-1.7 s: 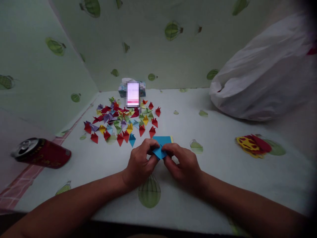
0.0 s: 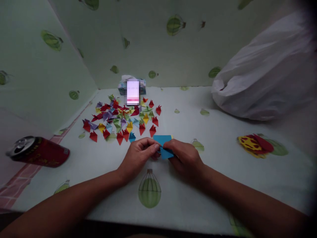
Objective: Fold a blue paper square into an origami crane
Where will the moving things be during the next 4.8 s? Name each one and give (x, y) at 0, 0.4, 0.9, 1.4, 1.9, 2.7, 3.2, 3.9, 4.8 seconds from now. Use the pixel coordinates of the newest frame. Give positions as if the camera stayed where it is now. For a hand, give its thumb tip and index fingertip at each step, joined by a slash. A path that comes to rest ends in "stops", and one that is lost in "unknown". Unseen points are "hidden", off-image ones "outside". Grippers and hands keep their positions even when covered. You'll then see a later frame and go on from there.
partly folded blue origami paper: (165, 152) (166, 155) (167, 155) (166, 151) (165, 150) (164, 145) (166, 148) (160, 161) (161, 141)
left hand: (161, 145)/(160, 149) (163, 147)/(160, 153) (164, 148)/(161, 155) (164, 147)/(159, 153) (163, 146)/(159, 152) (161, 143)/(158, 147) (163, 145)/(157, 147) (157, 141)/(155, 142) (159, 142)/(159, 139)
right hand: (168, 150)/(163, 152) (167, 151)/(163, 156) (168, 153)/(163, 150) (168, 150)/(164, 146) (165, 150)/(162, 143) (166, 142)/(166, 137) (168, 140)/(168, 138) (164, 157)/(161, 153) (170, 144)/(164, 145)

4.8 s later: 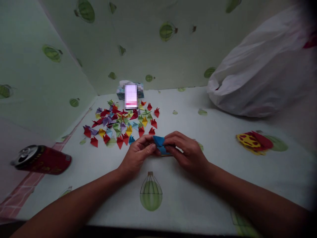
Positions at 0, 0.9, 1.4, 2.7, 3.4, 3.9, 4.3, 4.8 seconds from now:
partly folded blue origami paper: (159, 143) (161, 143) (160, 147) (166, 152) (162, 147) (159, 143) (159, 148) (158, 151)
left hand: (157, 145)/(157, 141) (156, 146)/(154, 144) (156, 147)/(155, 145) (162, 152)/(160, 151) (161, 151)/(155, 141) (160, 151)/(154, 138) (159, 148)/(159, 147) (158, 151)/(156, 153)
right hand: (168, 146)/(162, 147) (166, 142)/(167, 147) (164, 147)/(162, 150) (166, 149)/(165, 148) (166, 146)/(165, 138) (164, 148)/(165, 148) (164, 150)/(163, 154) (161, 150)/(163, 156)

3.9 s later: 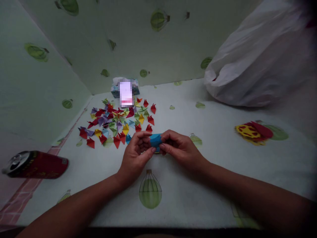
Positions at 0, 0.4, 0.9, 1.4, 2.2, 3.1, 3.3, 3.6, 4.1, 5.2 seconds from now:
partly folded blue origami paper: (156, 141) (155, 145) (155, 149) (155, 153) stops
left hand: (156, 148)/(150, 136) (156, 145)/(156, 145) (155, 149)/(153, 151) (154, 149)/(151, 152) (156, 148)/(152, 150) (159, 149)/(155, 149) (159, 149)/(155, 150) (160, 150)/(156, 152) (160, 150)/(157, 154) (157, 148)/(155, 152)
right hand: (160, 146)/(162, 146) (161, 147)/(160, 152) (158, 147)/(160, 153) (157, 150)/(159, 155) (159, 148)/(160, 151) (157, 150)/(163, 151) (157, 148)/(161, 149) (157, 151)/(162, 153) stops

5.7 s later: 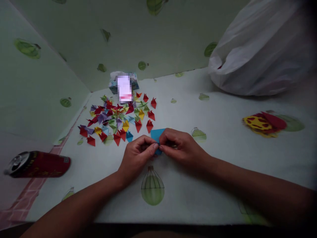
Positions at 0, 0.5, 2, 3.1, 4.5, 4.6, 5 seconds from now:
partly folded blue origami paper: (158, 149) (158, 149) (159, 142) (156, 140) (160, 145) stops
left hand: (160, 145)/(157, 147) (159, 144)/(156, 147) (160, 146)/(157, 150) (157, 143)/(152, 147) (161, 146)/(154, 155) (161, 146)/(154, 154) (159, 143)/(155, 150)
right hand: (162, 146)/(165, 150) (158, 147)/(164, 150) (161, 139)/(166, 144) (159, 145)/(168, 151) (158, 143)/(166, 149) stops

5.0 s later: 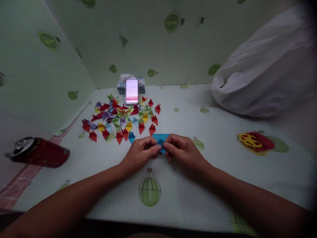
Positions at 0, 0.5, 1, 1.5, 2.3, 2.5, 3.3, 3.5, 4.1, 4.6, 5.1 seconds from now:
partly folded blue origami paper: (161, 146) (161, 143) (160, 142) (160, 142) (161, 143) (160, 142) (162, 143) (161, 142) (161, 138) stops
left hand: (163, 146)/(157, 152) (161, 143)/(156, 145) (160, 143)/(155, 138) (160, 144)/(155, 139) (161, 144)/(154, 140) (160, 144)/(153, 141) (163, 147)/(161, 141) (160, 141)/(159, 139) stops
right hand: (162, 144)/(169, 151) (163, 142)/(168, 149) (163, 140)/(168, 148) (163, 144)/(164, 138) (164, 144)/(163, 139) (164, 144)/(163, 138) (165, 140)/(166, 142) (163, 143)/(162, 141) stops

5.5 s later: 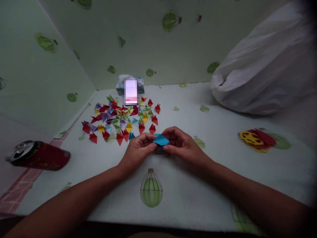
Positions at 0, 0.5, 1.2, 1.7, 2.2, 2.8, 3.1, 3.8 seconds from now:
partly folded blue origami paper: (160, 140) (161, 142) (162, 145) (162, 147) (162, 149) (160, 147) (161, 147) (163, 142)
left hand: (160, 144)/(158, 140) (162, 146)/(158, 142) (161, 147)/(159, 145) (162, 146)/(161, 146) (161, 146)/(161, 148) stops
right hand: (163, 147)/(163, 138) (166, 144)/(167, 147) (164, 145)/(165, 141) (164, 145)/(166, 149) (163, 145)/(166, 150) (163, 144)/(165, 149) (165, 145)/(167, 149) (169, 145)/(162, 143)

